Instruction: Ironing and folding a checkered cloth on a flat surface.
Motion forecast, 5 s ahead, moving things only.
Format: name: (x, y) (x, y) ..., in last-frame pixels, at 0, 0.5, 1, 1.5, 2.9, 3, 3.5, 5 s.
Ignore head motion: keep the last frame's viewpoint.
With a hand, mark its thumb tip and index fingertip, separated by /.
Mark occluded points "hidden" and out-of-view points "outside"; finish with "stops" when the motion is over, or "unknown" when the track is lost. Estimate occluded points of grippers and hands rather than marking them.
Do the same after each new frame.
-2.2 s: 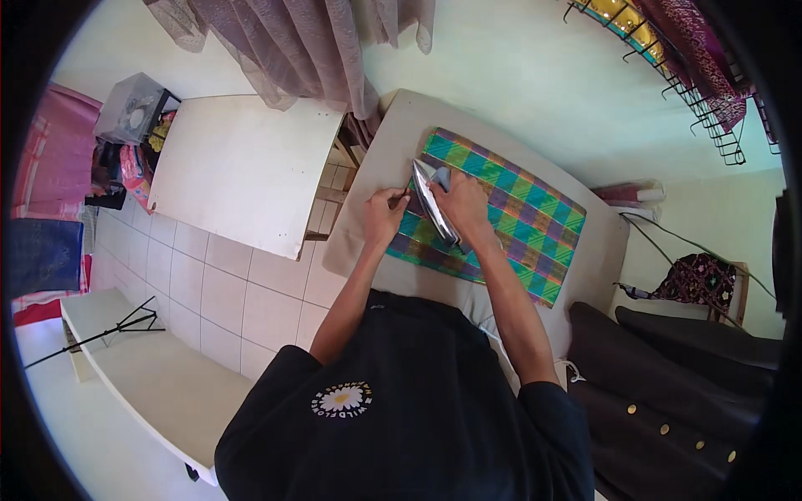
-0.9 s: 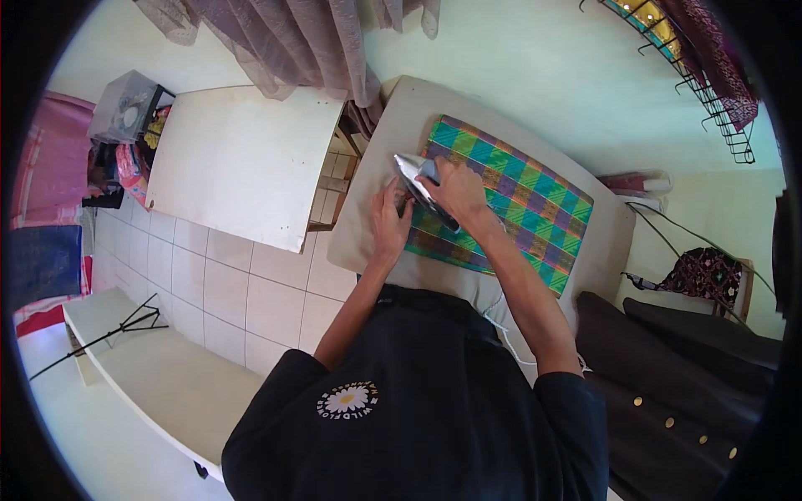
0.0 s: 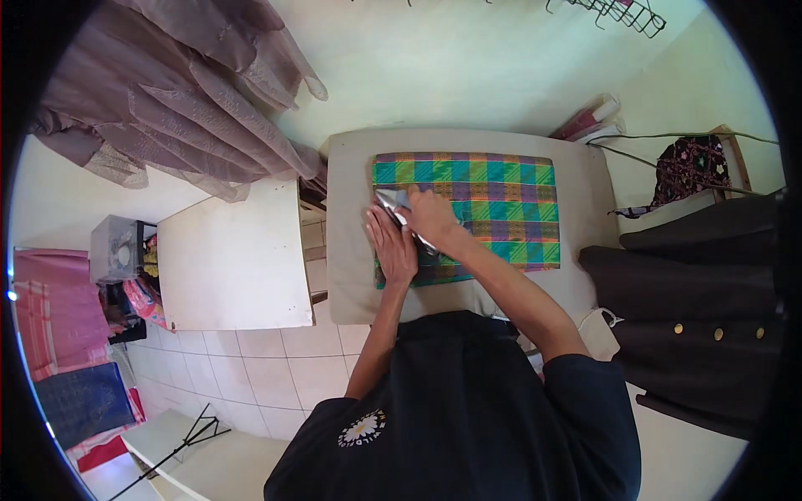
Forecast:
grey and chrome iron: (409, 218) (526, 215) (528, 220) (441, 205) (535, 190) (543, 199) (542, 225) (530, 242)
left hand: (404, 225)/(375, 206) (410, 223)/(387, 204) (419, 202)/(411, 188) (395, 193)/(390, 174) (392, 189)/(388, 165) (392, 187)/(388, 164) (397, 184)/(392, 160) (386, 250)/(370, 223)
right hand: (398, 212)/(413, 200) (521, 196)/(539, 193) (522, 213)/(535, 196) (428, 198)/(443, 184) (530, 166)/(545, 172) (538, 175)/(556, 182) (536, 212)/(551, 207) (526, 234)/(538, 227)

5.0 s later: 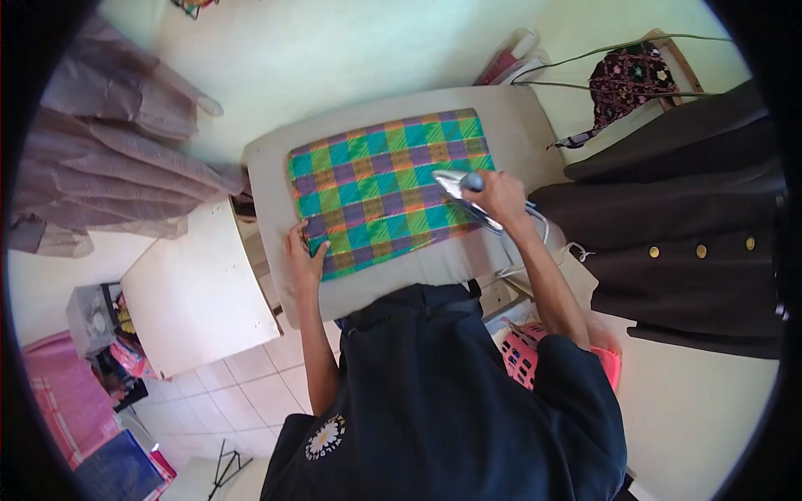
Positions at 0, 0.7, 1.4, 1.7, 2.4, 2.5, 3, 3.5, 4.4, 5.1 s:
grey and chrome iron: (471, 198) (527, 164) stops
green and purple checkered cloth: (392, 189) (392, 189) (399, 185) (395, 184) (391, 174) (388, 173) (384, 177) (392, 177) (394, 196) (395, 194)
left hand: (328, 244)/(305, 221) (385, 261)/(385, 231) (387, 259)/(385, 229) (394, 260)/(395, 225) (330, 239)/(324, 213) (306, 235)/(300, 217) (280, 156)/(267, 151) (309, 211)/(299, 213) (308, 201)/(294, 209) (311, 199)/(298, 200)
right hand: (465, 190)/(477, 180) (500, 172)/(509, 164) (490, 198)/(498, 193) (489, 185)/(493, 181) (493, 147)/(489, 139) (494, 144)/(493, 137) (492, 110)/(495, 114) (490, 183)/(499, 177) (487, 174)/(496, 168) (491, 183)/(498, 172)

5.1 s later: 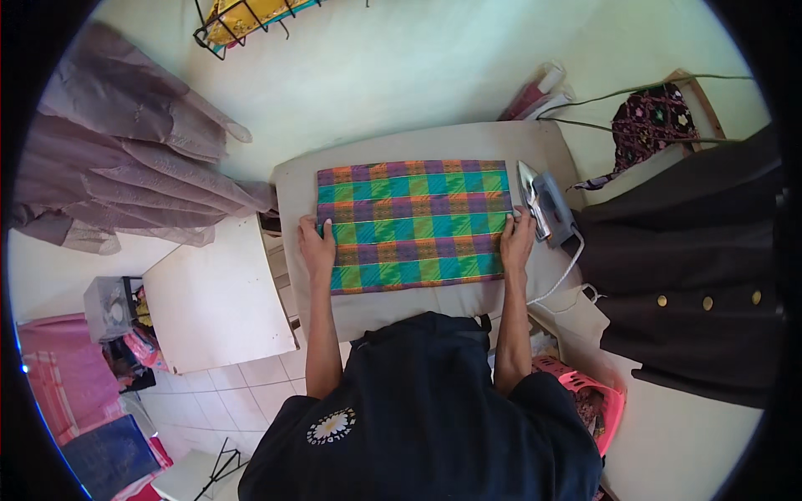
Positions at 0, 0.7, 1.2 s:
left hand: (333, 223)/(320, 222) (416, 235)/(413, 209) unknown
right hand: (509, 218)/(517, 208) (531, 196)/(549, 180) (540, 176)/(555, 177)

